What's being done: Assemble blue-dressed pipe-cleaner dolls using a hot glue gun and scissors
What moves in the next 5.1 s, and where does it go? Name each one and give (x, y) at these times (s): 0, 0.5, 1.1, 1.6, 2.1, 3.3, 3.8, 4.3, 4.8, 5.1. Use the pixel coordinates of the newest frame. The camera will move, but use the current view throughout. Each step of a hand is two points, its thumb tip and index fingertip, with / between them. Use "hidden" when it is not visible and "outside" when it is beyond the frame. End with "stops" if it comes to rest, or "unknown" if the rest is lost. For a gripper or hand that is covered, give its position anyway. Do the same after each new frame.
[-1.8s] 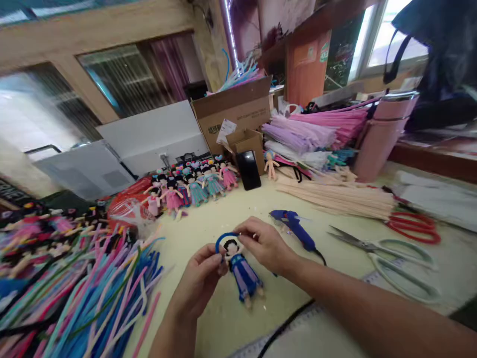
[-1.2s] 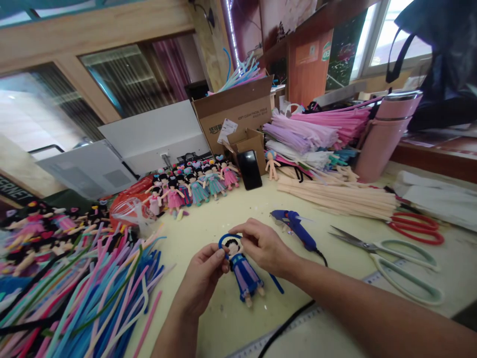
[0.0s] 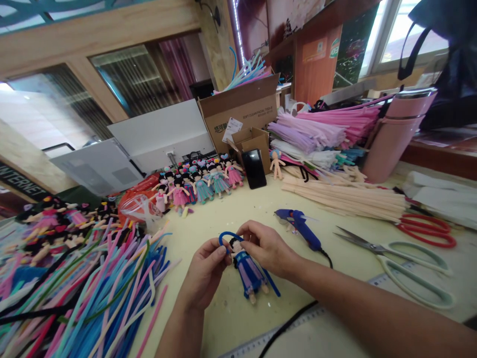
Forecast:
left hand: (229, 247)/(229, 247) (226, 246)/(226, 242) (226, 246)/(227, 241) (227, 249)/(229, 238) (224, 247)/(226, 237) (233, 250)/(232, 234) (228, 247)/(228, 236) (224, 246)/(225, 245) (232, 248)/(232, 254) (235, 247)/(231, 256)
right hand: (244, 245)/(238, 240) (244, 248)/(233, 242) (244, 246)/(232, 237) (244, 244)/(233, 236) (243, 243)/(233, 236) (240, 247)/(229, 237) (240, 250)/(226, 241) (242, 249)/(227, 240) (242, 244)/(227, 238) (242, 246)/(227, 242)

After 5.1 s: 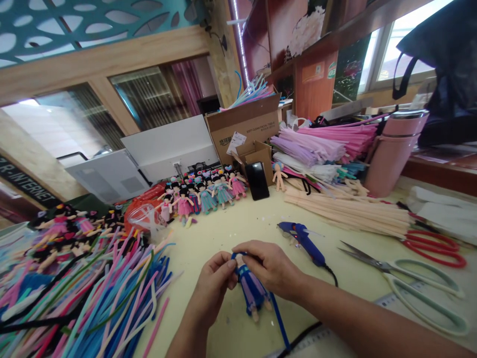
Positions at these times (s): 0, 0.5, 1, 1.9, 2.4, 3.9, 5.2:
left hand: (238, 260)/(235, 268) (235, 256)/(234, 264) (235, 256)/(235, 264) (244, 257)/(243, 260) (245, 259)/(243, 261) (240, 252)/(240, 259) (236, 251)/(234, 256)
right hand: (245, 259)/(231, 255) (245, 260)/(230, 254) (246, 256)/(236, 251) (248, 248)/(248, 251) (247, 251)/(246, 254) stops

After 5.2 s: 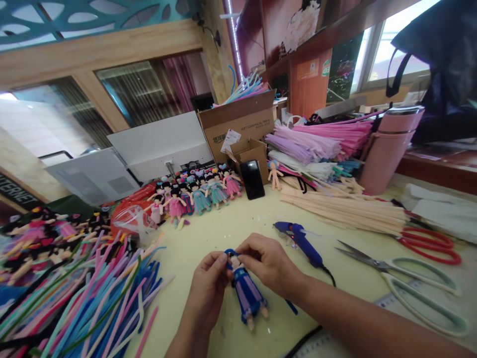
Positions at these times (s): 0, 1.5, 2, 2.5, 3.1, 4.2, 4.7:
dark blue pipe cleaner: (231, 253) (233, 257) (233, 258) (236, 266) (237, 268) (235, 267) (233, 263)
left hand: (230, 255)/(228, 261) (235, 256)/(233, 260) (237, 261)/(234, 265) (239, 270)/(236, 274) (243, 274)/(240, 279) (242, 274)/(241, 278) (242, 268)/(238, 275)
right hand: (240, 257)/(237, 258) (241, 259)/(237, 264) (241, 260)/(237, 266) (242, 268)/(239, 274) (241, 268)/(241, 275) (243, 261)/(242, 265) (243, 258)/(241, 261)

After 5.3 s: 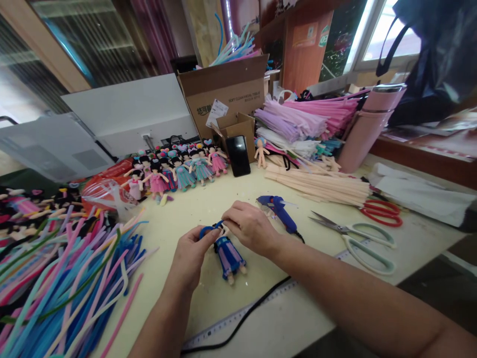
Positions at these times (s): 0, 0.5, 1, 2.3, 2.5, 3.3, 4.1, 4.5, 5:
dark blue pipe cleaner: (216, 226) (216, 224) (216, 222) (214, 221) (215, 220) (216, 219) (221, 216) (219, 213) (219, 225)
left hand: (222, 229)/(216, 240) (221, 227)/(216, 237) (198, 220)/(203, 220) (215, 229)/(212, 235) (215, 229)/(212, 234) (217, 227)/(215, 229) (216, 226)/(215, 227) (219, 228)/(212, 230) (220, 228)/(213, 232)

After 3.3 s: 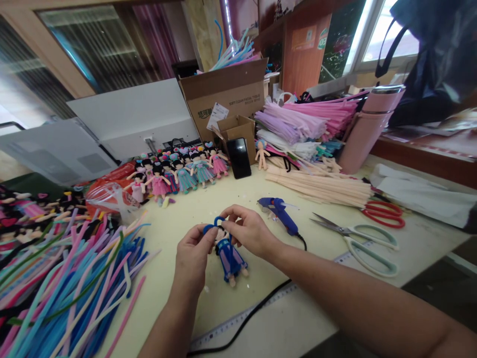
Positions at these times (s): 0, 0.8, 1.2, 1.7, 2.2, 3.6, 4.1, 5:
dark blue pipe cleaner: (217, 221) (222, 218) (220, 216) (220, 227) (218, 225) (218, 227) (219, 227) (218, 231)
left hand: (218, 229)/(216, 232) (218, 228)/(216, 229) (220, 230)/(213, 232) (221, 230)/(215, 234) (221, 229)/(213, 235) (225, 236)/(227, 230) (224, 236)/(225, 231) (226, 241)/(224, 237)
right hand: (224, 225)/(220, 221) (230, 221)/(224, 219) (224, 225)/(224, 221) (222, 228)/(222, 228) (221, 232)/(220, 231) (226, 235)/(228, 232) stops

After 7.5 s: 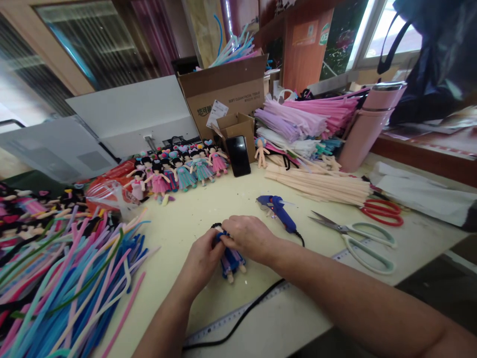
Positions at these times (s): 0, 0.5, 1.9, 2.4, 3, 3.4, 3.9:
dark blue pipe cleaner: (221, 235) (219, 235) (220, 233) (215, 229) (219, 225) (221, 237) (219, 241)
left hand: (225, 240)/(227, 244) (225, 240)/(225, 244) (229, 239)/(226, 243) (226, 232)/(222, 237) (225, 232)/(221, 236) (222, 243)/(227, 227) (217, 247)/(225, 231)
right hand: (222, 236)/(225, 235) (222, 236)/(226, 236) (228, 229)/(225, 232) (222, 230)/(221, 231) (222, 226)/(224, 228) (226, 235)/(229, 239) (221, 240)/(224, 240)

